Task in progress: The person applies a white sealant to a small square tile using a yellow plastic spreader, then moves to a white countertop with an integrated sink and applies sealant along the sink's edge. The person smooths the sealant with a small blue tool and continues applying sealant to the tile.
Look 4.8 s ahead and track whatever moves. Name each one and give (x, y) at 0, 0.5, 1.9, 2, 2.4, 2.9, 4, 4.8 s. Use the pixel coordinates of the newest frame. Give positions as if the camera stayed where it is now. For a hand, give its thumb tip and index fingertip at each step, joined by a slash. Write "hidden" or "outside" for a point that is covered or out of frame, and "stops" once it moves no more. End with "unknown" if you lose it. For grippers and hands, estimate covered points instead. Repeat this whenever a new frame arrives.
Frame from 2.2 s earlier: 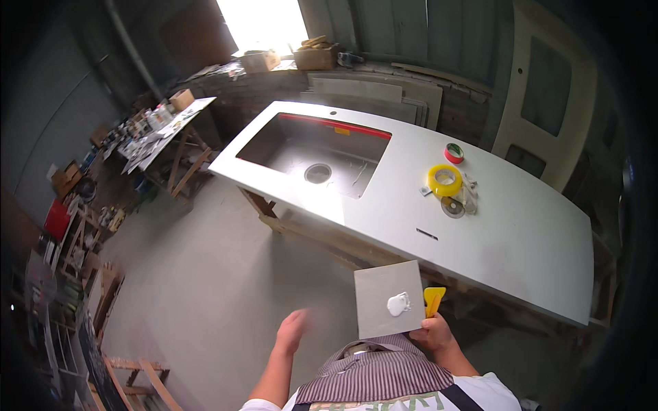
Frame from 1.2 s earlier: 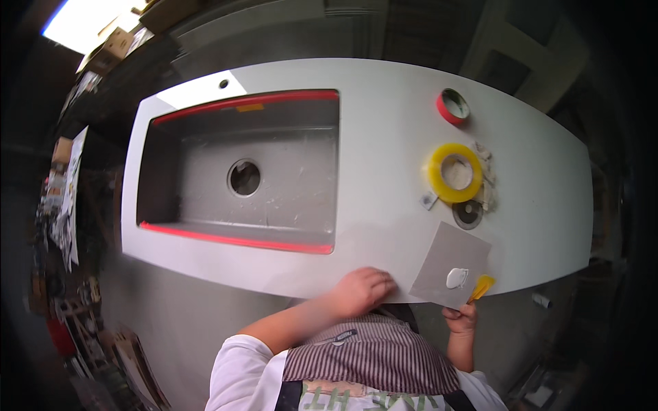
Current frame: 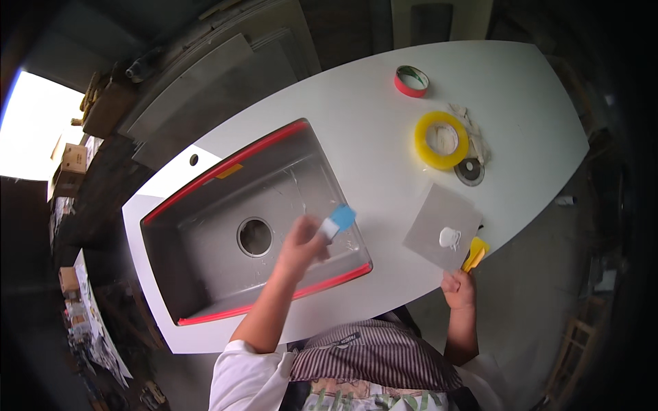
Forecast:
square gray tile with white sealant: (442, 228) (458, 224) (453, 223) (453, 224) (452, 225) (455, 226) stops
yellow plastic spreader: (475, 254) (470, 255) (440, 271) (441, 271) (441, 271) (441, 275) stops
small blue-handled scraper: (337, 222) (269, 258) (349, 197) (364, 238) (358, 227) (343, 190) (333, 164) (321, 140)
left hand: (326, 233)/(324, 227) (279, 252)/(276, 246) (360, 203)/(350, 210) (373, 234)/(362, 238) (369, 221)/(359, 225) (350, 177)/(340, 188) (343, 158)/(336, 167) (325, 126)/(325, 138)
right hand: (455, 271)/(455, 260) (447, 260)/(450, 263) (425, 265)/(424, 269) (425, 266)/(424, 270) (427, 266)/(424, 272) (429, 268)/(424, 275) (431, 272)/(427, 279) (431, 271)/(427, 279)

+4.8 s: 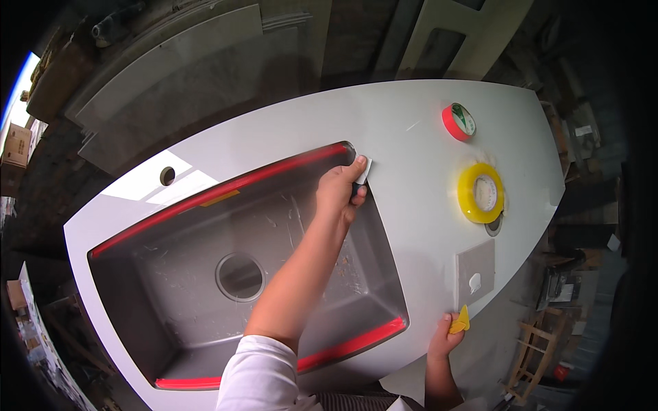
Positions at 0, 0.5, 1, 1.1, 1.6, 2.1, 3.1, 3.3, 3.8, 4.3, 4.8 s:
yellow plastic spreader: (461, 321) (460, 320) (458, 320) (458, 321) (458, 319) (454, 319) (458, 319) (459, 316) (464, 308) (466, 303) (470, 299)
small blue-handled scraper: (361, 176) (359, 168) (356, 161) (364, 177) (353, 156) (353, 159) (350, 152) (323, 156) (214, 188) (264, 160) (166, 201)
left hand: (361, 154)/(357, 169) (361, 151)/(356, 166) (356, 144)/(354, 161) (362, 155)/(357, 170) (343, 137)/(345, 153) (357, 143)/(348, 154) (339, 135)/(343, 154) (308, 141)/(319, 160) (197, 178)/(210, 192) (261, 154)/(269, 172) (155, 196)/(166, 209)
right hand: (448, 314)/(443, 323) (447, 315)/(443, 322) (445, 315)/(441, 323) (445, 315)/(442, 322) (446, 314)/(442, 320) (441, 314)/(438, 321) (443, 314)/(440, 320) (444, 312)/(442, 317) (450, 307)/(447, 309) (452, 301)/(450, 302) (456, 297)/(453, 297)

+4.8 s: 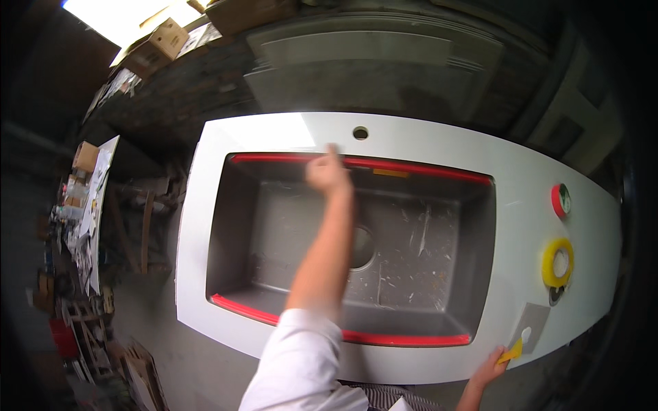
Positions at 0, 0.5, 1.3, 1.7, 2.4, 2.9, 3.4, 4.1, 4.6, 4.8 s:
yellow plastic spreader: (511, 353) (517, 347) (532, 349) (544, 330) stops
small blue-handled scraper: (335, 153) (350, 289) (381, 352) (400, 370) (469, 351) (460, 346) (451, 345) (448, 344) (457, 344) (427, 346)
left hand: (328, 144)/(331, 159) (352, 272)/(350, 276) (378, 342)/(378, 336) (390, 361)/(388, 357) (397, 374)/(399, 371) (391, 378)/(396, 375) (392, 379)/(396, 376) (392, 380)/(396, 376) (390, 380)/(394, 377) (378, 364)/(387, 357)
right hand: (501, 348)/(498, 348) (502, 350)/(511, 345) (520, 359)/(532, 351) (531, 347)/(543, 337) (472, 357)/(475, 351) (462, 357)/(464, 343) (449, 361)/(451, 346) (448, 360)/(450, 345) (454, 360)/(459, 345) (428, 362)/(431, 347)

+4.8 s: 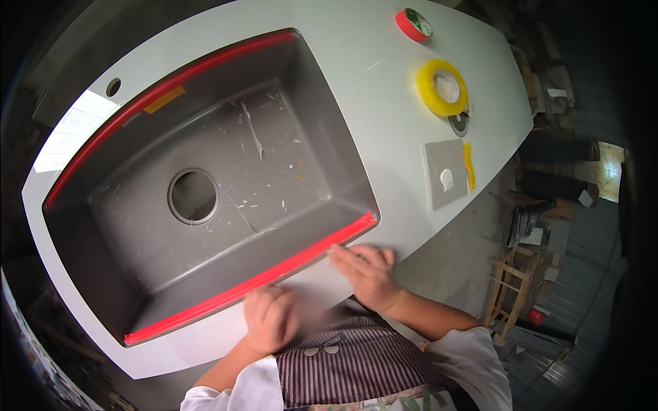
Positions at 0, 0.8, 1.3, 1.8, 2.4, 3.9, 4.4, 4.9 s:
small blue-handled scraper: (333, 252) (425, 253) (349, 227) (314, 255) (235, 291) (258, 277) (242, 290) (286, 270)
left hand: (292, 305)/(292, 294) (404, 288)/(411, 260) (327, 296)/(292, 267) (181, 329)/(149, 337) stops
right hand: (347, 267)/(338, 252) (430, 256)/(425, 241) (357, 227)/(345, 221) (314, 265)/(310, 250) (238, 298)/(240, 285) (256, 287)/(258, 272) (242, 296)/(238, 281) (286, 281)/(286, 265)

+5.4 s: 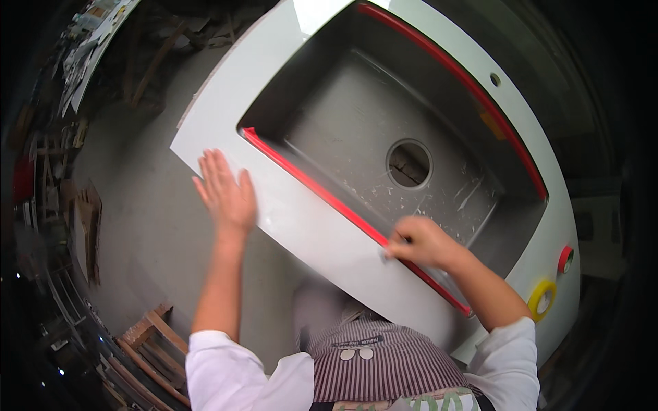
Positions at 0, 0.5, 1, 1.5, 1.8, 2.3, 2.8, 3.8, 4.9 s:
small blue-handled scraper: (392, 251) (279, 161) (319, 193) (259, 144) (257, 131) (300, 77) (308, 67) (314, 50) (345, 29)
left hand: (243, 174)/(214, 150) (215, 132)/(191, 119) (221, 135)/(193, 121) (224, 140)/(195, 124) (221, 141)/(194, 125) (216, 146)/(191, 126) unknown
right hand: (388, 255)/(398, 247) (274, 164)/(288, 156) (311, 193)/(325, 186) (248, 139)/(261, 140) (250, 126)/(262, 131) (293, 69)/(300, 78) (304, 57)/(309, 67) (317, 39)/(320, 50) (353, 11)/(347, 21)

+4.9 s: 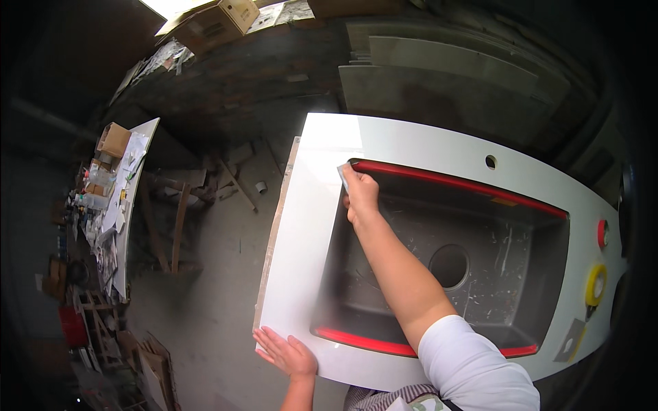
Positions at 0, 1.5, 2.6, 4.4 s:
small blue-handled scraper: (344, 177) (525, 376) (576, 297) (576, 297)
left hand: (291, 340)/(263, 329) (322, 319)/(306, 299) (510, 385)/(527, 359) (540, 339)/(532, 327)
right hand: (345, 162)/(345, 174) (521, 369)/(523, 365) (566, 347)/(575, 341) (567, 341)/(561, 342)

